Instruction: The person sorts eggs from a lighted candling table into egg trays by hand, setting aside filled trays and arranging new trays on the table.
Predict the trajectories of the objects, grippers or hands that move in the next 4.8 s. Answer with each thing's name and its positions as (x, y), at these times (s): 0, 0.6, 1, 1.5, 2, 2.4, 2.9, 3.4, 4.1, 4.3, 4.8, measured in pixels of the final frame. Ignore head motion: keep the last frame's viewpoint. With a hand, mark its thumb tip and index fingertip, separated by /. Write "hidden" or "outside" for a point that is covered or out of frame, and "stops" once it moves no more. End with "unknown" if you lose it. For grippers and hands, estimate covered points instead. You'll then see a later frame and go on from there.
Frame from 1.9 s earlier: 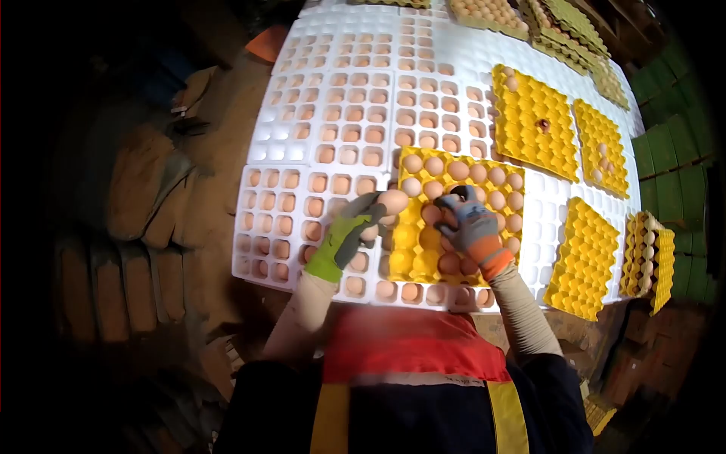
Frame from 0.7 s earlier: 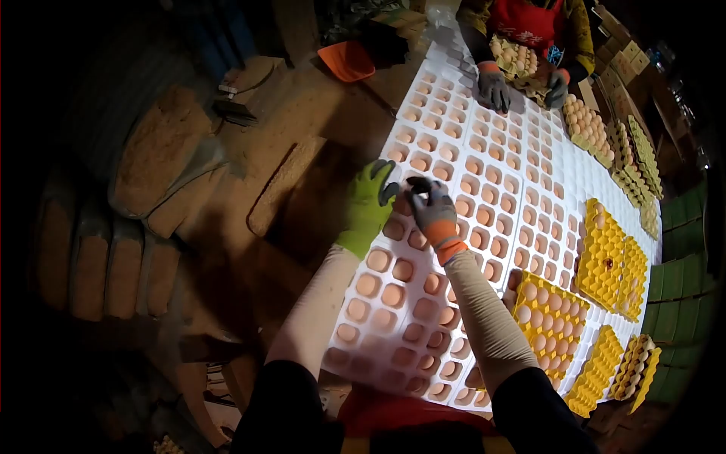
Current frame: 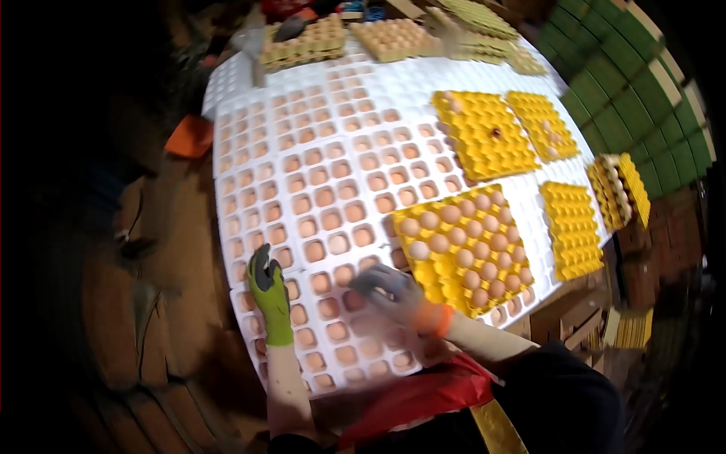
empty yellow egg tray: (571, 230) (571, 230) (571, 230) (552, 231) (623, 190) (639, 191) (652, 225) (637, 197) (645, 196) (645, 192) (634, 182)
empty yellow egg tray: (635, 190) (635, 190) (635, 190) (635, 190) (635, 190) (635, 190) (627, 185) (625, 219) hidden hidden hidden
left hand: (268, 265)/(262, 248) (420, 285)/(411, 270) (427, 281)/(410, 273) (431, 281)/(415, 267) (581, 242)/(582, 227) (629, 194)/(631, 183) (626, 169)/(621, 164) (632, 179)/(631, 175) (649, 188)/(649, 180) (643, 184)/(641, 178) (577, 153)/(572, 144)
right hand: (369, 295)/(357, 288) (571, 269)/(568, 262) (557, 272)/(556, 264) (586, 262)/(585, 263) (655, 230)/(654, 225) (646, 236)/(649, 232) (649, 266)/(650, 263) (648, 232)/(647, 232) (645, 238)/(643, 241) (650, 231)/(651, 231) (658, 212)/(658, 212)

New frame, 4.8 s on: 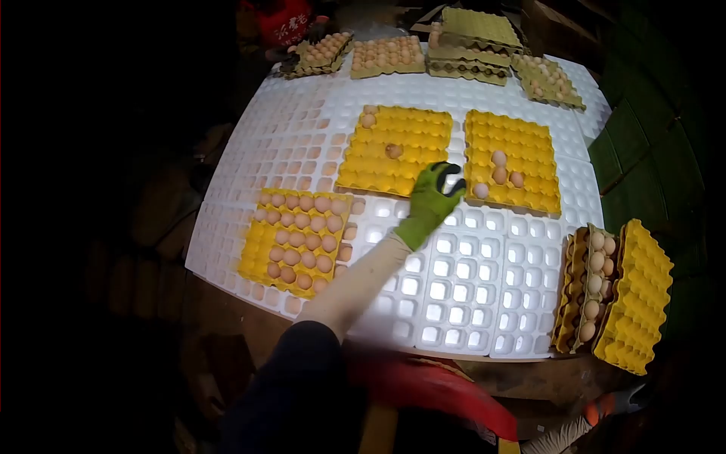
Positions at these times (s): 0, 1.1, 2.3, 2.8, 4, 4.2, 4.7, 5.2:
yellow tray with a broken egg: (396, 151) (288, 139) (277, 156) stops
handful of brown eggs: hidden hidden hidden (327, 281) (348, 242) (372, 228) (425, 143) (418, 140)
handful of brown eggs: hidden hidden hidden (298, 279) (300, 227) (310, 237) (338, 185) (394, 152)
left hand: (463, 186)/(458, 172) (255, 159)/(252, 154) (254, 216)/(251, 202) (290, 283)/(293, 268) (295, 238)/(299, 219) (306, 241)/(308, 228) (330, 190)/(339, 172) (394, 149)/(397, 147)
right hand: (643, 370)/(646, 369) (307, 159)/(324, 152) (336, 195)/(335, 189) (315, 286)/(321, 268) (336, 235)/(342, 229) (364, 215)/(366, 213) (419, 138)/(426, 131) (420, 142)/(420, 134)

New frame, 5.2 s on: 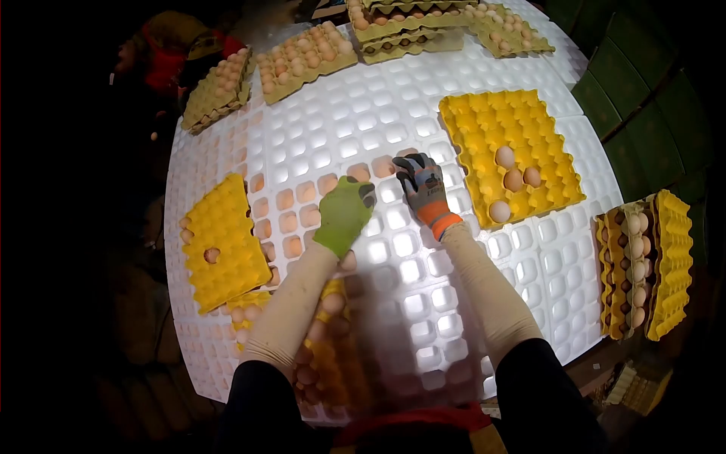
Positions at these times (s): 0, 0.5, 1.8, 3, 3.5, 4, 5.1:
handful of brown eggs: (368, 195) hidden (390, 189) stops
handful of brown eggs: hidden hidden (317, 309) (405, 212) (400, 217) hidden (396, 216)
handful of brown eggs: hidden hidden (291, 356) (305, 287) (378, 244) hidden (404, 243)
left hand: (368, 195)/(370, 190) (391, 190)/(395, 172) (279, 372)/(280, 362) (312, 307)/(299, 289) (385, 253)/(383, 239) (386, 274)/(376, 248) (285, 386)/(276, 374)
right hand: (401, 173)/(396, 160) (414, 170)/(407, 159) (318, 343)/(312, 323) (398, 221)/(409, 202) (418, 216)/(416, 203) (413, 225)/(407, 216) (307, 405)/(302, 389)

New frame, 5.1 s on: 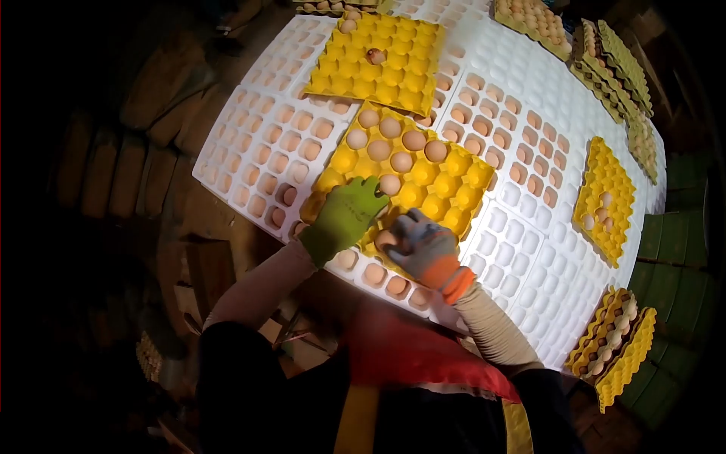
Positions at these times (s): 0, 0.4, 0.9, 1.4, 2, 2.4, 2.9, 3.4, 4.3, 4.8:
handful of brown eggs: (387, 241) (384, 241) (381, 161) (538, 216) (528, 206) stops
handful of brown eggs: hidden (333, 158) (338, 136) (495, 185) (504, 206) (509, 218) (513, 232) stops
handful of brown eggs: hidden hidden hidden hidden hidden hidden (425, 164) (458, 159) (520, 260) (506, 253)
handful of brown eggs: hidden hidden hidden hidden hidden hidden (375, 146) (387, 121) (406, 153) (445, 202)
left hand: (375, 216)/(383, 198) (330, 159)/(337, 139) (350, 147)/(346, 122) (502, 199)/(517, 177) (522, 230)/(533, 220) (507, 227)/(522, 209) (373, 157)/(377, 139) (390, 132)/(392, 117) (411, 168)/(422, 140) (498, 272)/(506, 266)
right hand: (390, 250)/(400, 230) (384, 249)/(392, 222) (382, 178)/(388, 164) (535, 216)/(544, 211) (546, 233)/(553, 223) (539, 221)/(541, 212) (427, 169)/(438, 153) (462, 160)/(462, 147) (514, 266)/(528, 250) (518, 264)/(523, 250)

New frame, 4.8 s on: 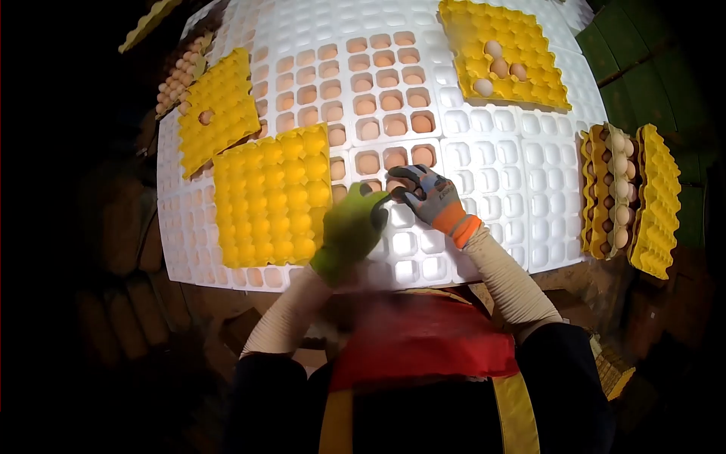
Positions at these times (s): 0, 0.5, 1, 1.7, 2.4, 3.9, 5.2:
yellow egg tray: (273, 197) (273, 197) (280, 195) (688, 227) (680, 219) (263, 260) (261, 258)
handful of brown eggs: (288, 189) (346, 202) (403, 214) hidden hidden hidden hidden
left hand: (381, 213)/(385, 203) (416, 220)/(415, 196) (224, 219)/(215, 215) (629, 237)/(635, 212) (665, 252)/(663, 202) (299, 217)/(292, 207) (638, 198)/(628, 166)
right hand: (401, 191)/(400, 173) (430, 195)/(424, 184) (314, 216)/(335, 190) (675, 282)/(670, 286) (652, 287)/(652, 270) (621, 277)/(625, 265) (680, 220)/(670, 202)

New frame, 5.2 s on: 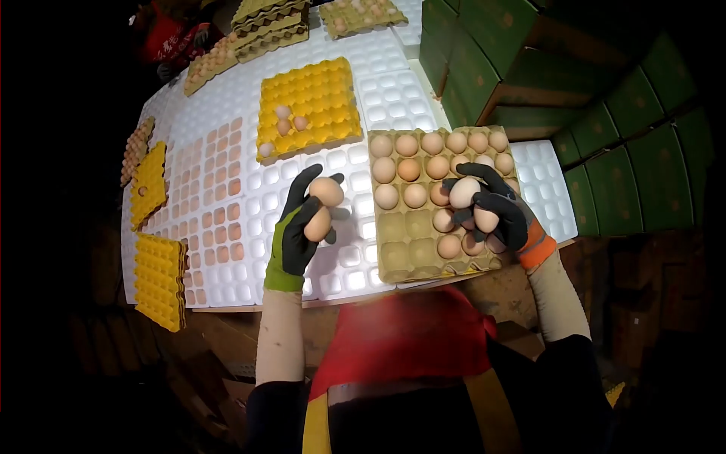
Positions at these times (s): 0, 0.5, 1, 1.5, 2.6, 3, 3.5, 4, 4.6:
handful of brown eggs: (322, 207) (385, 165) (282, 216) (207, 278) hidden hidden hidden hidden hidden
handful of brown eggs: (473, 204) (431, 208) (343, 250) (254, 262) hidden hidden hidden hidden hidden
handful of brown eggs: hidden hidden hidden hidden hidden hidden (449, 242) (393, 234) (373, 204)
handful of brown eggs: hidden hidden hidden hidden hidden hidden (515, 240) (512, 240) (473, 215)
left hand: (320, 200)/(325, 170) (378, 169)/(385, 158) (285, 230)/(290, 201) (214, 278)/(201, 268) (211, 290)/(207, 278) (279, 238)/(278, 220) (450, 255)/(447, 226) (395, 236)/(391, 210) (377, 212)/(375, 189)
right hand: (472, 199)/(455, 181) (426, 223)/(433, 194) (343, 247)/(338, 233) (252, 272)/(252, 251) (221, 284)/(217, 281) (433, 251)/(428, 235) (513, 254)/(520, 227) (511, 245)/(508, 226) (475, 232)/(479, 211)

